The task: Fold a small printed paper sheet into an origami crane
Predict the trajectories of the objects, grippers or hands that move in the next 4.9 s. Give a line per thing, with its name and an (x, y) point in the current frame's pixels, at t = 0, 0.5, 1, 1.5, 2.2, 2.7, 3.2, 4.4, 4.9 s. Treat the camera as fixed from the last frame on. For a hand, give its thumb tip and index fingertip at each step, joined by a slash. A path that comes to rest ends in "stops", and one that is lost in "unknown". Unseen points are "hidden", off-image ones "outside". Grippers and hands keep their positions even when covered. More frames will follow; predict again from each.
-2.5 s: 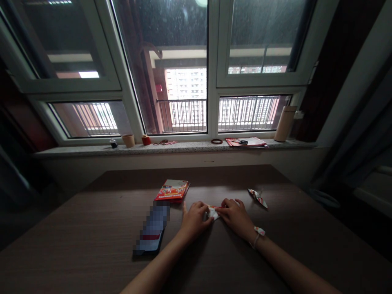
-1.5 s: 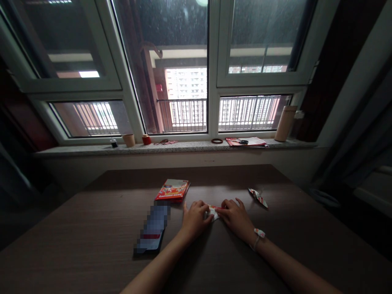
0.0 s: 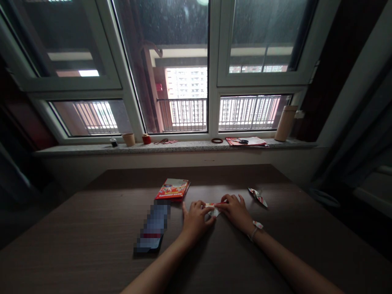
right hand: (220, 208)/(214, 205) (222, 210)/(219, 207) (221, 217)/(215, 214) (221, 217)/(217, 214) (231, 205)/(230, 205) (226, 204)/(223, 203) (223, 206)/(224, 206) (219, 217)/(223, 207) (219, 220)/(222, 207)

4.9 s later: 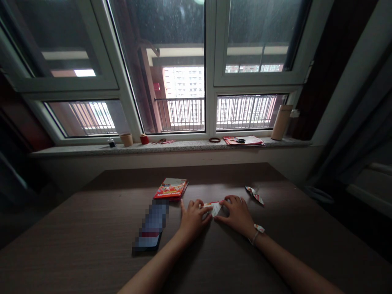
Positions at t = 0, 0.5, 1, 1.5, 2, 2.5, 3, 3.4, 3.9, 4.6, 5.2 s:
right hand: (216, 218)/(220, 205) (220, 214)/(217, 214) (223, 210)/(221, 210) (226, 203)/(225, 203) (228, 199)/(226, 199) (223, 201)/(224, 203) (219, 212)/(223, 204) (218, 217)/(222, 202) (220, 216)/(218, 216) (223, 205)/(222, 205) (226, 198)/(223, 197)

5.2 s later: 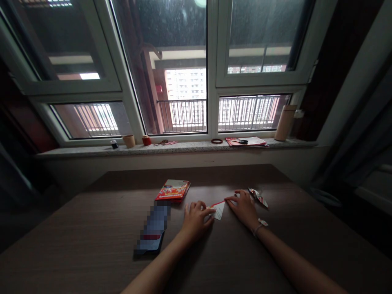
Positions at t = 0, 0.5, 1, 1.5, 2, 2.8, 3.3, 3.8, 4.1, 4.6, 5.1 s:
right hand: (229, 201)/(226, 199) (224, 211)/(222, 212) (222, 215)/(221, 217) (222, 211)/(221, 212) (222, 211)/(220, 212) (229, 200)/(229, 202) (224, 207)/(224, 207) (225, 207)/(225, 207) (229, 201)/(229, 203) (229, 203)/(228, 204) (224, 209)/(223, 211)

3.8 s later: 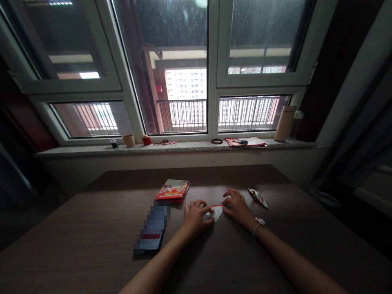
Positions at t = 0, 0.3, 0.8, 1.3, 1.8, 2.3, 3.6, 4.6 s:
right hand: (225, 207)/(225, 207) (228, 201)/(228, 203) (228, 203)/(228, 204) (224, 209)/(223, 211) (222, 212)/(221, 212) (220, 216)/(219, 218) (220, 215)/(221, 211) (222, 214)/(220, 216)

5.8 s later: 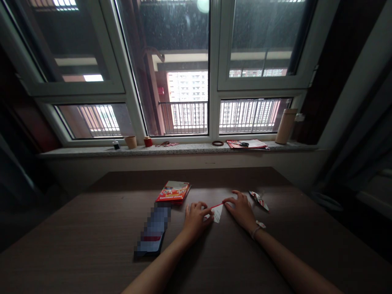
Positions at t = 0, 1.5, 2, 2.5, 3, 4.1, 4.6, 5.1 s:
right hand: (226, 203)/(224, 202) (221, 217)/(226, 210) (223, 214)/(225, 211) (219, 220)/(226, 211) (220, 219)/(226, 211) (228, 205)/(228, 206) (231, 202)/(231, 203) (226, 205)/(220, 201)

